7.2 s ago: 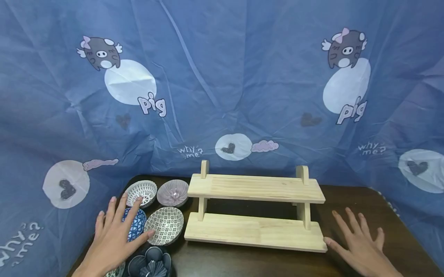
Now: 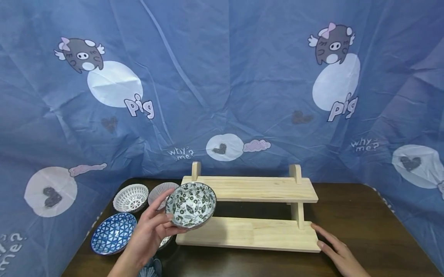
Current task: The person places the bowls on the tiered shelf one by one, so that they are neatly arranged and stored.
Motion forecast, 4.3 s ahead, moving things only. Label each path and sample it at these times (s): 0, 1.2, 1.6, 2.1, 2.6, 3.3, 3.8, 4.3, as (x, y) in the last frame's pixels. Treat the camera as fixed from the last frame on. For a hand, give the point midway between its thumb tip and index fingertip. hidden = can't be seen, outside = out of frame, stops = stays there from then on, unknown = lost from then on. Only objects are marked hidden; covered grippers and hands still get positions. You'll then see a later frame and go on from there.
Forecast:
green floral patterned bowl: (191, 205) (224, 189) (236, 186) (251, 183) (261, 181) (277, 181) (282, 180) (285, 178)
left hand: (174, 197) (206, 184) (218, 180) (232, 178) (242, 175) (256, 174) (262, 174) (264, 173)

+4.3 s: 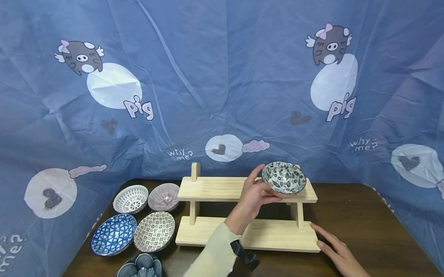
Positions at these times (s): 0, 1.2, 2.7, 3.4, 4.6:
left hand: (264, 174) (264, 172) (228, 186) (207, 198) (152, 215)

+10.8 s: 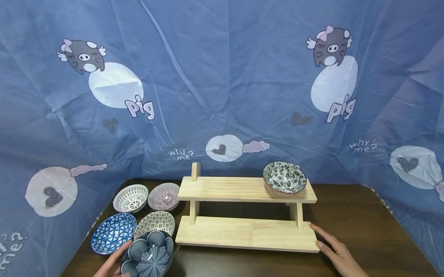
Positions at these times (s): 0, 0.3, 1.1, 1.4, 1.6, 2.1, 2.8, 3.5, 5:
dark blue petal-patterned bowl: (148, 256) (150, 250) (156, 241) (158, 235) (160, 231) (170, 218) (185, 206) (197, 198) (225, 183)
left hand: (131, 251) (134, 244) (140, 233) (143, 226) (145, 223) (155, 211) (169, 200) (182, 192) (209, 179)

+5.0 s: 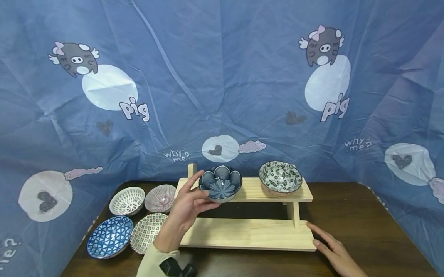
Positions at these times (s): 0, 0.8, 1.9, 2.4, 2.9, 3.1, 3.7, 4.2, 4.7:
dark blue petal-patterned bowl: (221, 184) (230, 180) (237, 178) stops
left hand: (205, 179) (214, 176) (221, 173) (220, 172) (213, 176) (211, 180) (196, 192) (175, 198) (156, 205)

